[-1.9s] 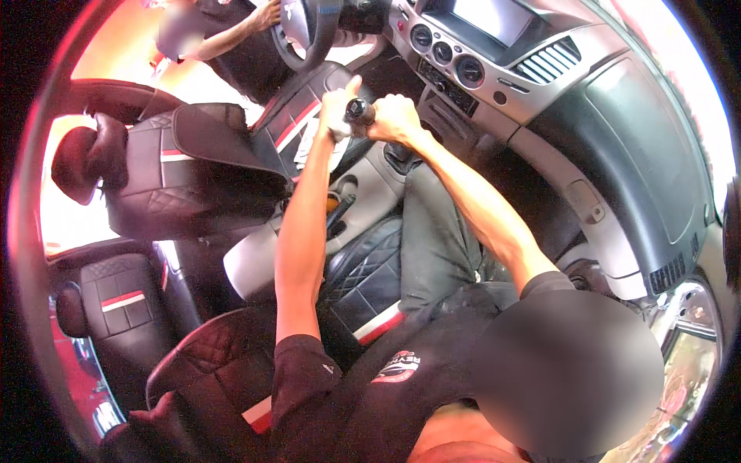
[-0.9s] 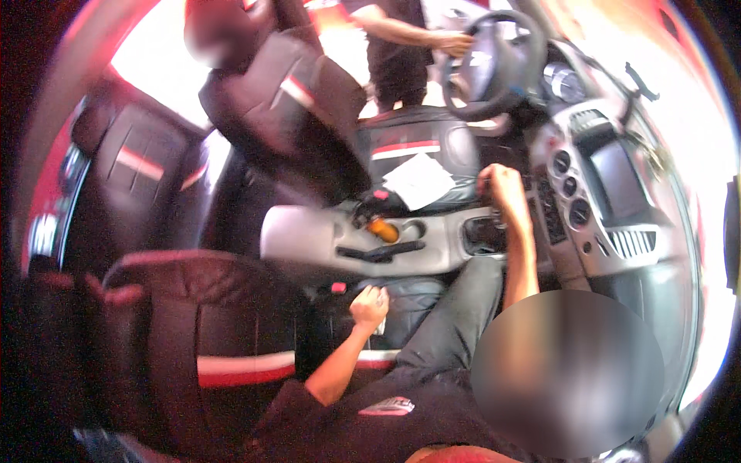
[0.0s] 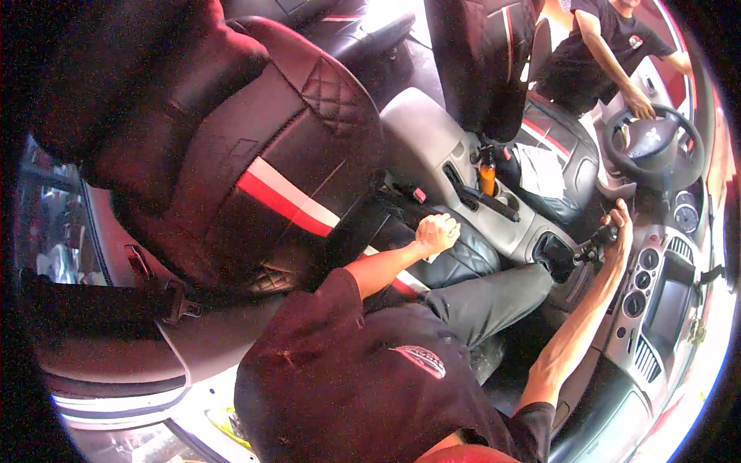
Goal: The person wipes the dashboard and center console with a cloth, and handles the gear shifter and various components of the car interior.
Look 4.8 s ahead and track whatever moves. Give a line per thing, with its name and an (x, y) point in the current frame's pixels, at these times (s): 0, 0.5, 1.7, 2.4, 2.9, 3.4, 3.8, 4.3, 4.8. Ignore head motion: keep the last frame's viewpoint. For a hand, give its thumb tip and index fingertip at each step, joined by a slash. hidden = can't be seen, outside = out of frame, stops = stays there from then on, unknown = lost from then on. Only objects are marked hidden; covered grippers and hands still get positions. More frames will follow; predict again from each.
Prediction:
crumpled white cloth: (433, 256) (426, 256) hidden hidden hidden (417, 246) stops
left hand: (459, 227)/(450, 231) (459, 241)/(452, 237) (450, 247)/(444, 245) (446, 240)/(444, 231) (444, 229)/(440, 224) (443, 227)/(436, 224) stops
right hand: (621, 203)/(616, 204) (618, 204)/(620, 195) (311, 79)/(319, 74) (600, 311)/(575, 283) (623, 373)/(610, 345) (679, 339)/(679, 335) (638, 341)/(637, 339) (629, 326)/(642, 318) (657, 398)/(662, 399)

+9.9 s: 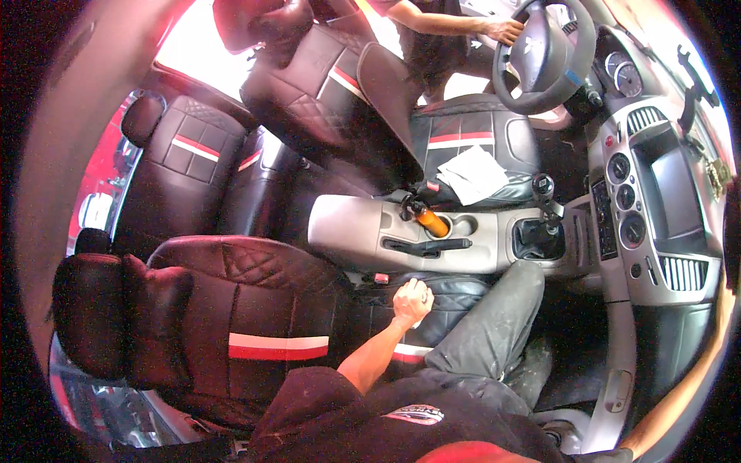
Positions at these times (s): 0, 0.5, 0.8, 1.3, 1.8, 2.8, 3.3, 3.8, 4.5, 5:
left hand: (430, 290)/(423, 292) (430, 290)/(423, 292) (429, 290)/(422, 292) (427, 290)/(421, 294) (427, 290)/(421, 294) (424, 290)/(417, 295) (424, 291)/(417, 297) (412, 288)/(406, 290) (441, 297)/(434, 294) (416, 288)/(408, 290)

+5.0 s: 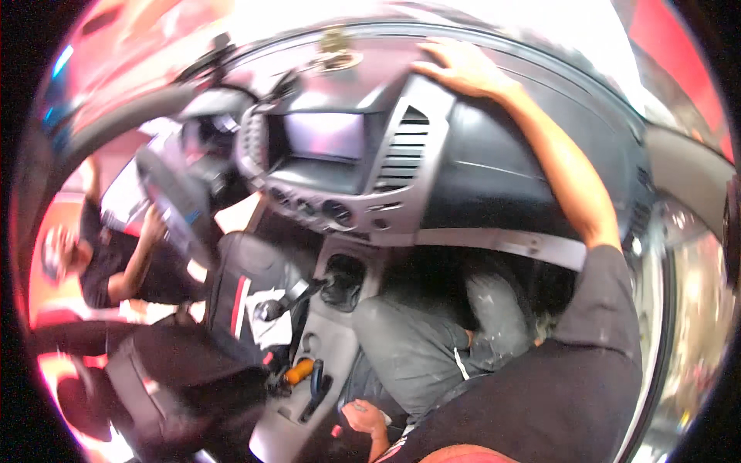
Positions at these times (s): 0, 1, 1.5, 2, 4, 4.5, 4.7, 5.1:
right hand: (416, 71)/(424, 45) (434, 50)/(431, 33) unknown

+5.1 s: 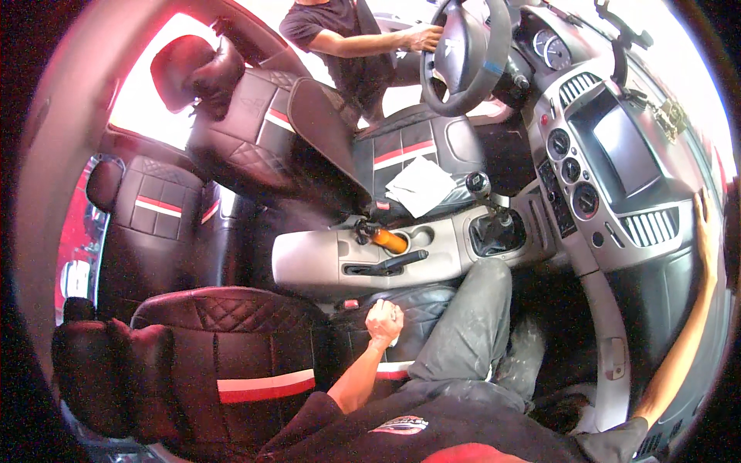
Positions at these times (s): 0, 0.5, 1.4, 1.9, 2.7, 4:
right hand: (697, 204)/(702, 193) (696, 203)/(700, 191) (698, 204)/(702, 191) (699, 203)/(704, 190) (692, 195)/(694, 201) (680, 192)/(685, 202)

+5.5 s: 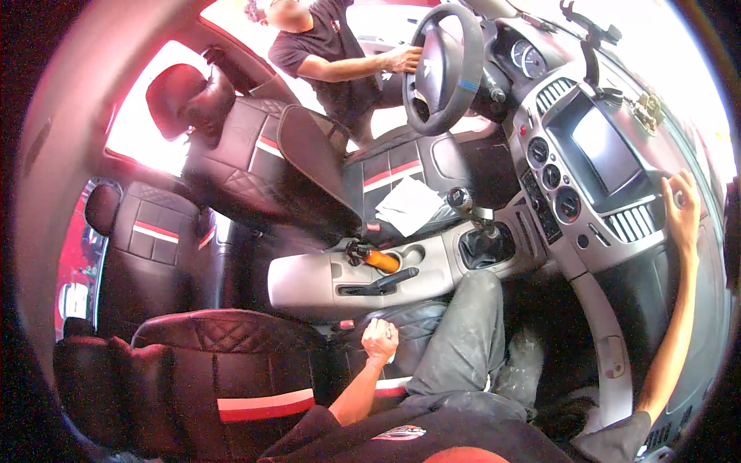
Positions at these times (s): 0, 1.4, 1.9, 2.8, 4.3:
crumpled white cloth: (390, 357) (475, 301) (504, 322) (482, 312) (462, 308)
left hand: (392, 325)/(388, 330) (472, 296)/(481, 277) (491, 328)/(499, 313) (456, 304)/(489, 303) (452, 287)/(460, 285)
right hand: (663, 186)/(669, 191) (487, 298)/(481, 287) (540, 311)/(523, 302) (506, 298)/(499, 277) (490, 309)/(488, 310)

